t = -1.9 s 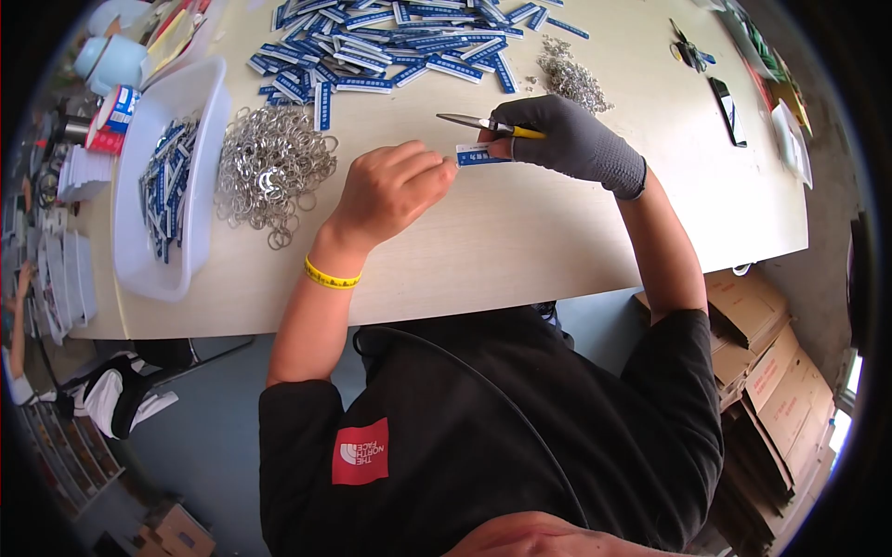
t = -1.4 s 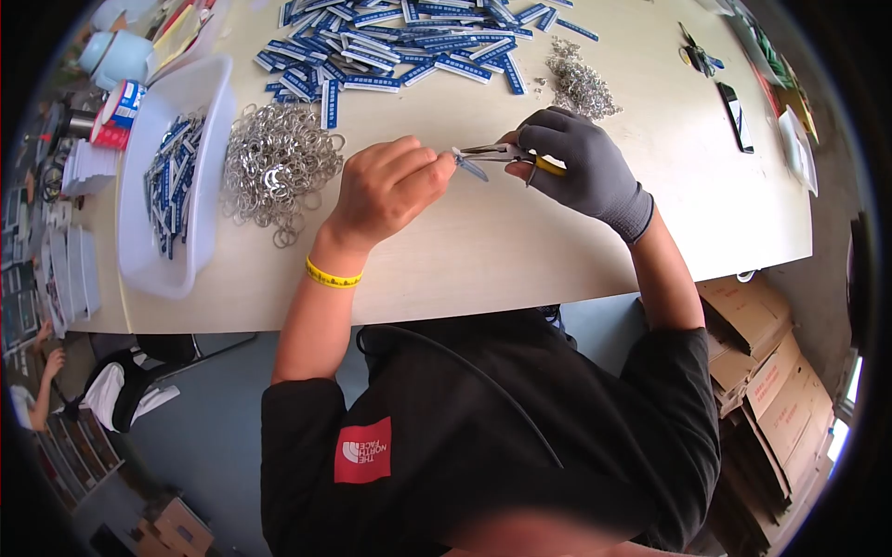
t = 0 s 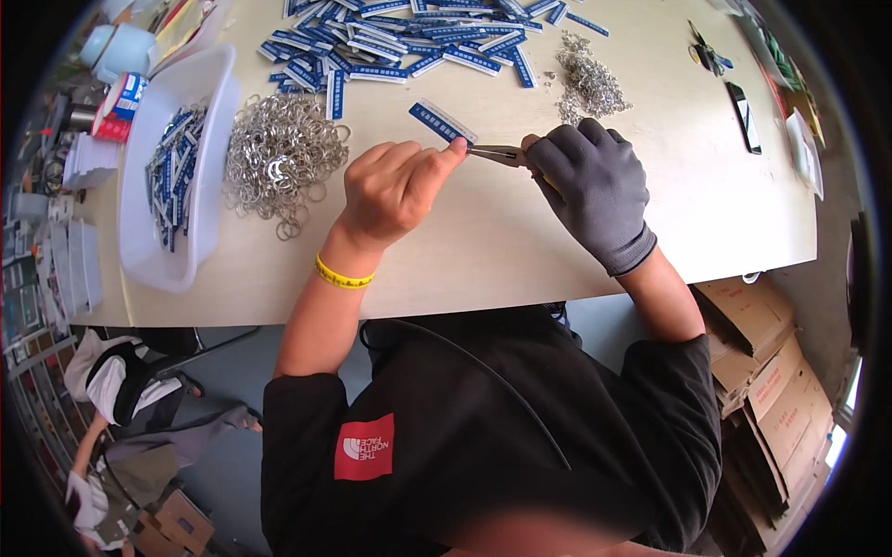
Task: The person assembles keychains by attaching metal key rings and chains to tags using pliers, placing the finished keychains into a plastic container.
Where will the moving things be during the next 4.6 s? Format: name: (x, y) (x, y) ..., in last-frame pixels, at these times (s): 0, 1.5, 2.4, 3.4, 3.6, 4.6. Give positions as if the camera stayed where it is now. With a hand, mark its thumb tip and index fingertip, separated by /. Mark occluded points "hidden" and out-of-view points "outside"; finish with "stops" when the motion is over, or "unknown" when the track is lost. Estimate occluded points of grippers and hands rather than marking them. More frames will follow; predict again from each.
yellow-handled pliers: (513, 156) (538, 150) (517, 154) (595, 124) (594, 117) (523, 141)
left hand: (453, 149)/(455, 153) (144, 132)/(131, 115) (444, 152)/(441, 138) (474, 147)/(472, 150) (476, 147)/(475, 148) (481, 165)/(484, 156)
right hand: (539, 168)/(535, 151) (534, 160)/(532, 139) (511, 168)/(491, 147) (599, 134)/(601, 125) (594, 128)/(598, 119) (497, 164)/(506, 141)

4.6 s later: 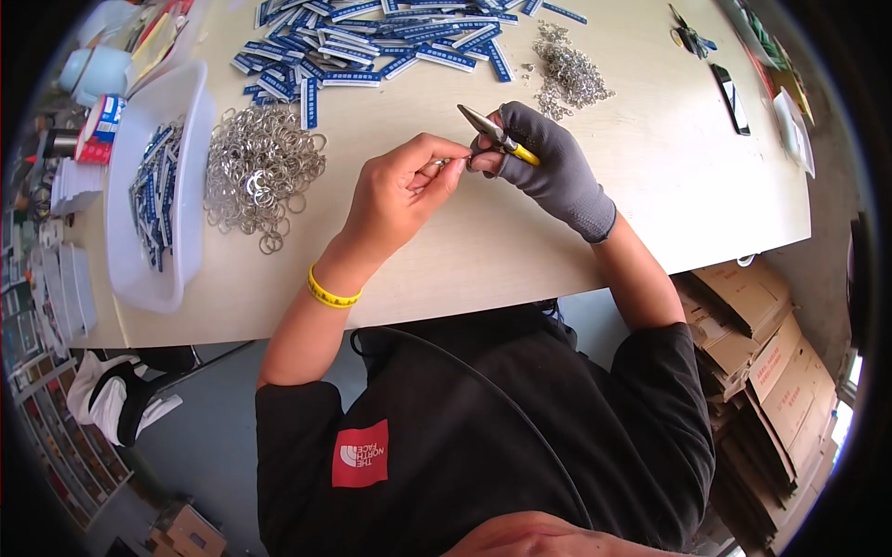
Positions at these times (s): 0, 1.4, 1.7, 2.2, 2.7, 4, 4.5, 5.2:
yellow-handled pliers: (500, 138) (507, 74) (512, 80) (503, 90) (487, 137) (483, 152) (548, 90) (506, 110)
blue and white tag: hidden (475, 104) (478, 116) (471, 130) (433, 143) (406, 127) hidden hidden
metal key ring with chain: (443, 163) (410, 151) (406, 150) (409, 158) (398, 153) (399, 175) hidden hidden
left hand: (458, 166)/(460, 157) (432, 146)/(423, 142) (427, 142)/(419, 140) (425, 144)/(422, 141) (428, 146)/(418, 133) (429, 154)/(421, 147) (301, 116)/(290, 104) (279, 178)/(265, 163)
right hand: (474, 164)/(483, 139) (483, 98)/(471, 68) (482, 116)/(477, 85) (486, 113)/(490, 99) (494, 152)/(493, 128) (493, 165)/(489, 144) (531, 119)/(508, 100) (513, 126)/(470, 108)

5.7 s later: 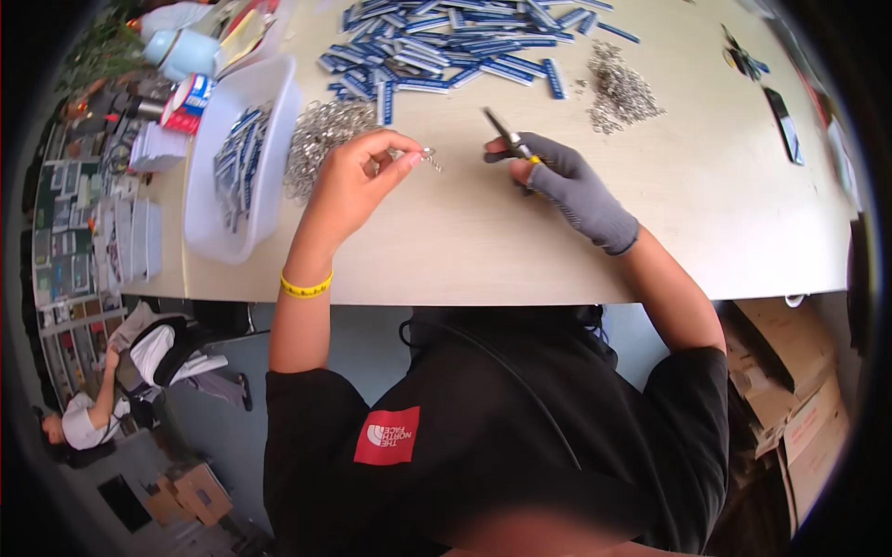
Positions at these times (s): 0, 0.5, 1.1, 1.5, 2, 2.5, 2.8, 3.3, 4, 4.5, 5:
yellow-handled pliers: (514, 143) (529, 144) (517, 162) (604, 75) (592, 71) (523, 130) (523, 137) (536, 83) (551, 121) (547, 140) (529, 155)
blue and white tag: hidden hidden hidden hidden hidden hidden hidden hidden (515, 146) (524, 168) (488, 161)
metal key ring with chain: (426, 157) (507, 158) (492, 170) (484, 157) (477, 150) (479, 157) (486, 163) (460, 152) (483, 151) stops
left hand: (409, 160)/(412, 155) (501, 161)/(487, 133) (505, 174)/(509, 172) (486, 158)/(490, 160) (483, 155)/(490, 152) (488, 160)/(489, 153) (492, 166)/(492, 155) (472, 151)/(468, 147) (474, 156)/(472, 152) (482, 173)/(486, 167) (470, 159)/(471, 150)
right hand: (509, 170)/(490, 156) (514, 161)/(511, 165) (525, 179)/(520, 153) (612, 81)/(610, 73) (586, 77)/(589, 71) (503, 155)/(512, 133) (508, 159)/(512, 136) (524, 89)/(527, 74) (541, 139)/(532, 129) (546, 156)/(541, 147) (537, 165)/(531, 148)

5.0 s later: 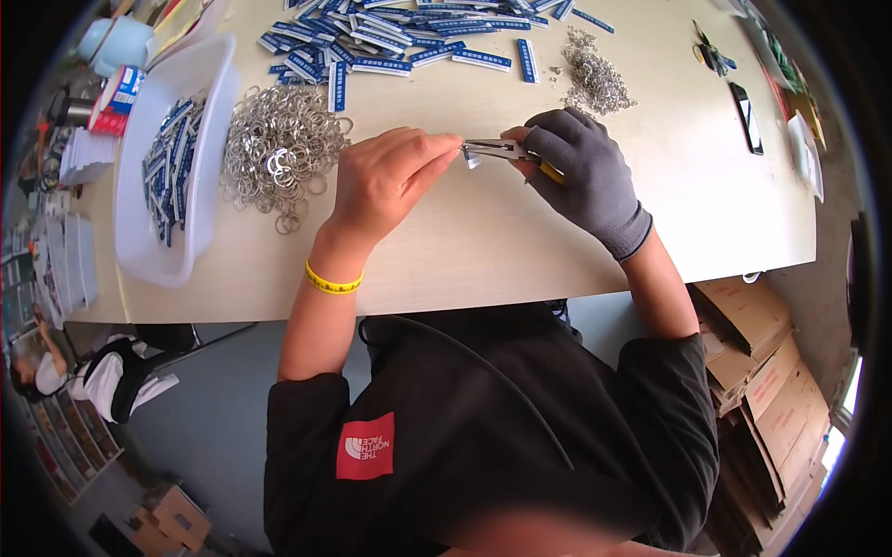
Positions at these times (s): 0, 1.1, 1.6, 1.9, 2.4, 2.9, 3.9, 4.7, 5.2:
yellow-handled pliers: (514, 150) (511, 161) (513, 166) (557, 132) (528, 153) (530, 156) (520, 146) (549, 73) (512, 106)
blue and white tag: (470, 156) (437, 131) (448, 135) hidden hidden hidden hidden hidden hidden
metal key ring with chain: hidden hidden hidden hidden hidden hidden (488, 158) (468, 147) (457, 127)
left hand: (448, 153)/(452, 144) (452, 156)/(461, 144) (457, 159)/(463, 150) (241, 110)/(237, 95) (223, 152)/(221, 140) (224, 138)/(221, 133) (479, 162)/(481, 136) (475, 143)/(479, 146) (461, 129)/(466, 129)
right hand: (522, 161)/(519, 143) (523, 173)/(524, 157) (515, 183)/(519, 167) (545, 141)/(542, 130) (529, 164)/(529, 148) (528, 172)/(527, 151) (509, 167)/(504, 163) (560, 84)/(563, 76) (495, 127)/(489, 121)

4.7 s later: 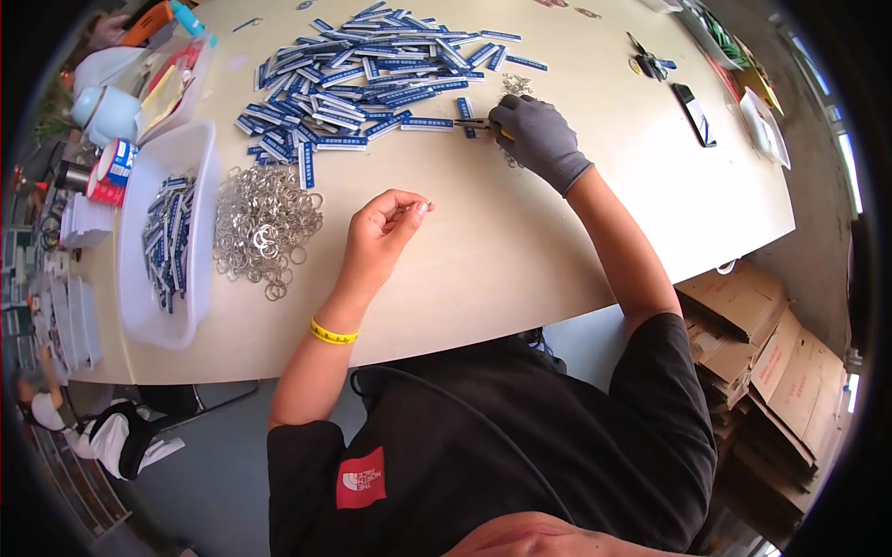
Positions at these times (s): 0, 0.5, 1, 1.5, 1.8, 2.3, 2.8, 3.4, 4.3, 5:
yellow-handled pliers: (486, 125) (447, 167) (441, 183) (434, 197) (442, 182) (441, 177) (442, 178) (443, 185) (356, 138) (353, 211)
metal key ring with chain: (417, 209) (405, 194) (405, 209) (401, 208) (411, 198) (403, 198) (403, 194) (414, 203) (289, 263) (306, 272)
left hand: (422, 205)/(427, 206) (408, 195)/(412, 194) (413, 205)/(413, 197) (418, 207)/(419, 203) (409, 194)/(412, 198) (412, 198)/(410, 196) (410, 196)/(411, 190) (416, 206)/(417, 198) (300, 251)/(293, 249) (316, 256)/(307, 257)
right hand: (498, 134)/(500, 125) (435, 189)/(430, 183) (432, 201)/(434, 174) (432, 212)/(431, 187) (429, 206)/(429, 182) (424, 201)/(429, 190) (431, 200)/(430, 194) (435, 207)/(435, 196) (350, 148)/(352, 129) (354, 228)/(356, 222)

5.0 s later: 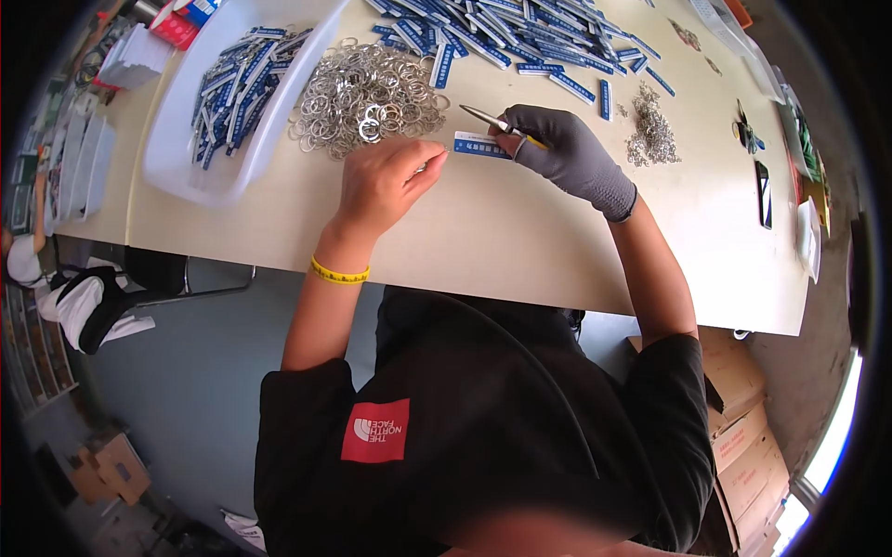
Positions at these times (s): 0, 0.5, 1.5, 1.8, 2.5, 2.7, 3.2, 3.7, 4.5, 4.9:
yellow-handled pliers: (505, 127) (506, 141) (504, 170) (505, 173) (508, 176) (510, 175) (513, 184) (520, 187) (569, 144) (480, 140)
blue and white tag: (482, 146) (484, 157) (461, 156) (444, 156) (450, 154) (449, 152) (451, 158) (451, 165) hidden hidden
metal key ring with chain: (422, 166) (429, 178) (433, 179) (435, 183) (431, 184) (431, 184) hidden hidden hidden hidden
left hand: (439, 154)/(436, 149) (449, 167)/(445, 164) (459, 170)/(450, 161) (458, 171)/(453, 164) (461, 175)/(457, 164) (460, 175)/(458, 162) (457, 182)/(474, 174) (463, 183)/(474, 176) (429, 116)/(430, 85) (464, 107)/(496, 119)
right hand: (502, 143)/(498, 140) (504, 156)/(506, 143) (513, 186)/(515, 165) (515, 187)/(514, 165) (519, 192)/(518, 166) (524, 192)/(520, 166) (532, 197)/(529, 179) (525, 204)/(522, 188) (602, 124)/(536, 135) (645, 124)/(534, 116)

